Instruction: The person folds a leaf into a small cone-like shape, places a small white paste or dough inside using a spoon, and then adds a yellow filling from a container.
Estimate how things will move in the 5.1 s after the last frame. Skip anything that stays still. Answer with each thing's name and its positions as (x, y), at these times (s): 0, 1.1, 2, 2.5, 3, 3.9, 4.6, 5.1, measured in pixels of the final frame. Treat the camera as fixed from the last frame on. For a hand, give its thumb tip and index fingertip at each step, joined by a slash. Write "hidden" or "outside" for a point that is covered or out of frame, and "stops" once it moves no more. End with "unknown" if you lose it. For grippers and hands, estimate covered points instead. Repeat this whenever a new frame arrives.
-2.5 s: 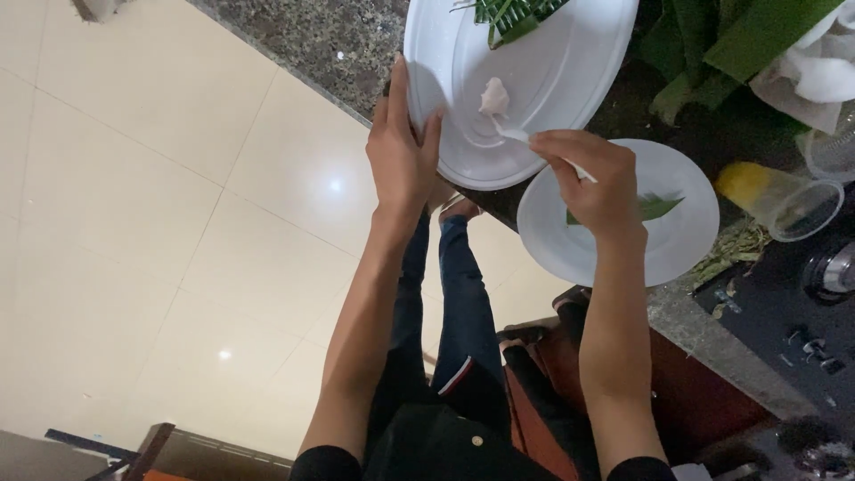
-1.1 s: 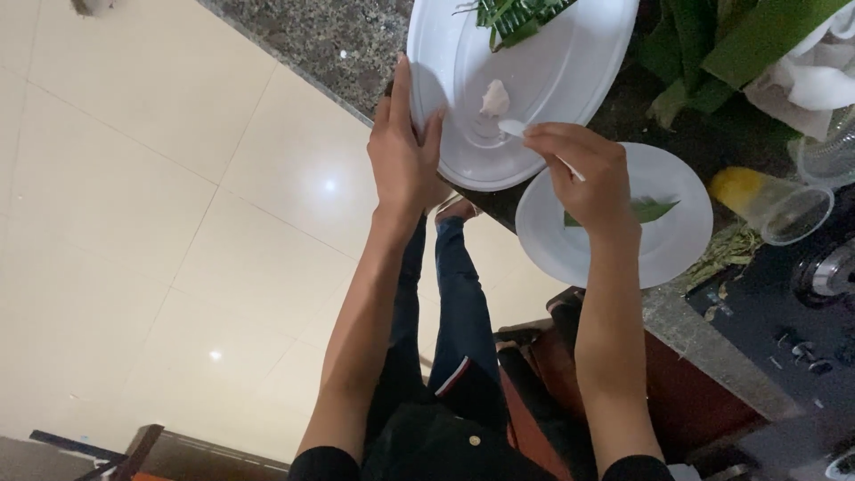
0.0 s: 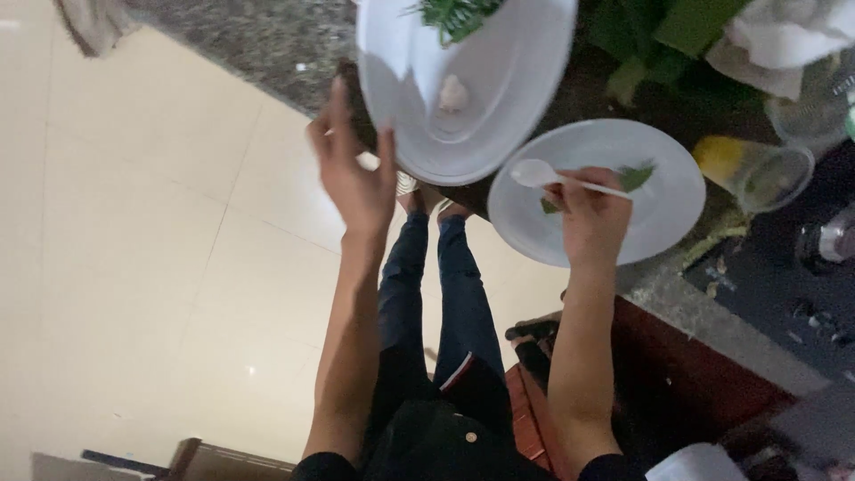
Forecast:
white plastic spoon: (561, 179) (610, 220) (629, 219) (617, 221) (631, 212) (635, 203) (639, 195) (646, 199)
left hand: (384, 124)/(337, 87) (579, 202)/(578, 188) stops
right hand: (571, 182)/(564, 177) (604, 229)/(609, 226) (630, 224)/(634, 223) (618, 222)/(622, 223) (637, 211)/(635, 215) (638, 202)/(645, 206) (641, 194)/(649, 199) (650, 195)/(652, 198)

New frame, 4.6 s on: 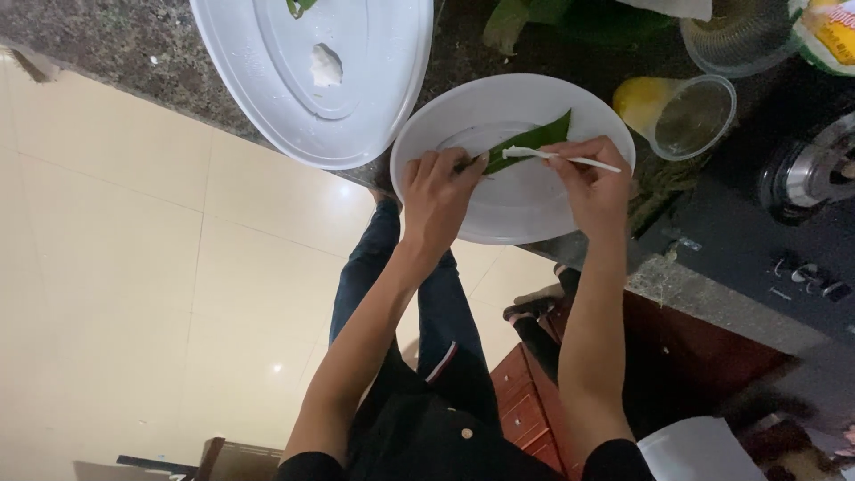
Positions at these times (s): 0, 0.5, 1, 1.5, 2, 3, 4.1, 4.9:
white plastic spoon: (552, 156) (560, 160) (561, 162) (562, 159) (559, 159) (550, 163) (561, 165) (699, 216)
green banana leaf strip: (521, 146) (521, 146) (523, 144) (521, 144) (522, 143) (524, 144) (523, 141) (550, 147)
left hand: (479, 166)/(483, 162) (482, 169)/(484, 162) (483, 166)/(485, 161) (482, 166)/(485, 162) (482, 167)/(485, 163) (487, 166)/(488, 159) (485, 164)/(488, 158) (597, 189)/(592, 134)
right hand: (554, 155)/(563, 159) (562, 155)/(567, 158) (562, 158)/(570, 163) (569, 156)/(574, 162) (563, 158)/(570, 163) (553, 159)/(561, 167) (563, 161)/(571, 169) (719, 233)/(713, 223)

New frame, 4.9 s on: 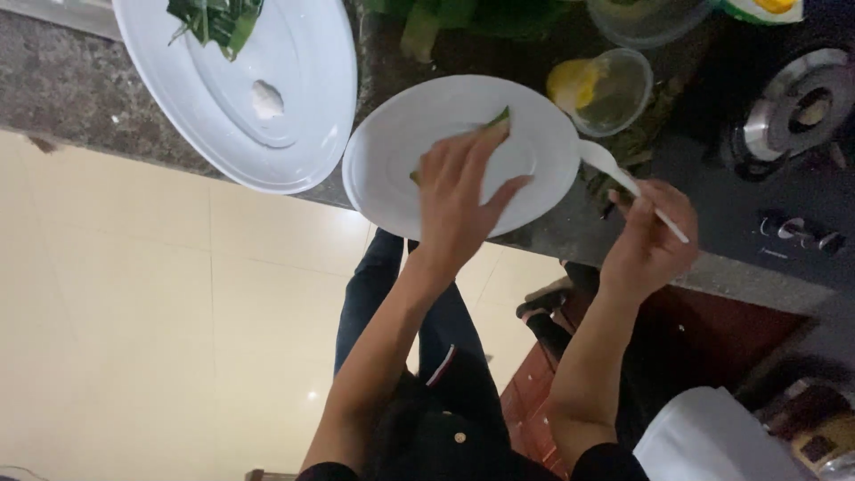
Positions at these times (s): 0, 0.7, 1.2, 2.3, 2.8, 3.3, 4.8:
white plastic spoon: (631, 187) (718, 80) (696, 75) (595, 174) (492, 170) (490, 175) (517, 172)
left hand: (528, 175)/(504, 124) (605, 135)/(628, 73) (608, 134)/(630, 66) (468, 145)/(460, 111) (441, 183)/(461, 156) (437, 176)/(463, 154) (441, 181)/(450, 157)
right hand: (652, 200)/(646, 191) (651, 125)/(647, 115) (635, 122)/(637, 111) (593, 203)/(588, 202) (506, 192)/(507, 181) (504, 195)/(504, 189) (547, 189)/(542, 184)

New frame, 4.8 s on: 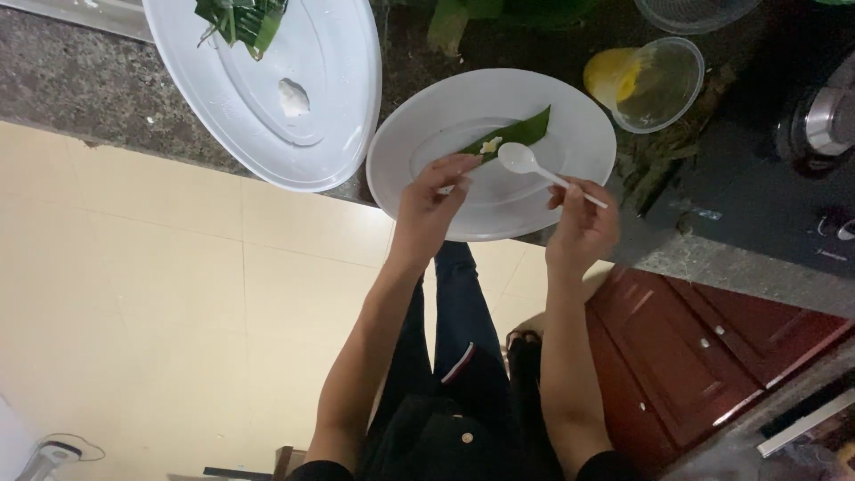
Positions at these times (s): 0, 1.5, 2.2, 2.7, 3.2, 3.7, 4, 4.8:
white plastic spoon: (545, 172) (543, 167) (531, 224) (284, 161) stops
green banana leaf strip: (500, 140) (498, 138) (451, 183) (320, 267) outside outside outside outside
left hand: (464, 179)/(474, 155) (456, 158)/(457, 143) (427, 207)/(426, 198) (300, 387)/(300, 341) outside outside outside outside
right hand: (576, 188)/(571, 182) (579, 169)/(575, 165) (578, 207)/(569, 198) (359, 151)/(371, 145) outside/(372, 432) outside outside outside

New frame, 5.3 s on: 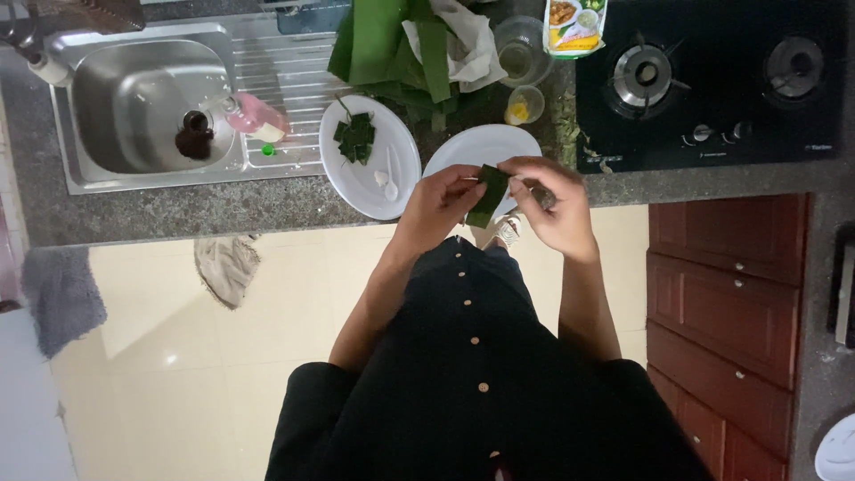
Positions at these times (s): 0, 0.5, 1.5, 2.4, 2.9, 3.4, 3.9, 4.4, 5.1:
green banana leaf strip: (489, 195) (490, 204) (477, 212) (479, 197) (481, 196) (480, 196) (479, 189) (472, 178) (477, 179)
left hand: (486, 187)/(490, 168) (484, 204)/(481, 180) (469, 209)/(466, 187) (469, 199)/(462, 165) (476, 197)/(484, 161) (468, 206)/(485, 175) (476, 202)/(479, 171) (465, 178)/(464, 165) (472, 182)/(472, 165)
right hand: (512, 179)/(503, 170) (497, 177)/(493, 182) (489, 186)/(489, 192) (508, 186)/(504, 172) (489, 207)/(480, 212) (490, 196)/(493, 194) (486, 195)/(495, 189) (513, 177)/(517, 174) (484, 188)/(484, 199)

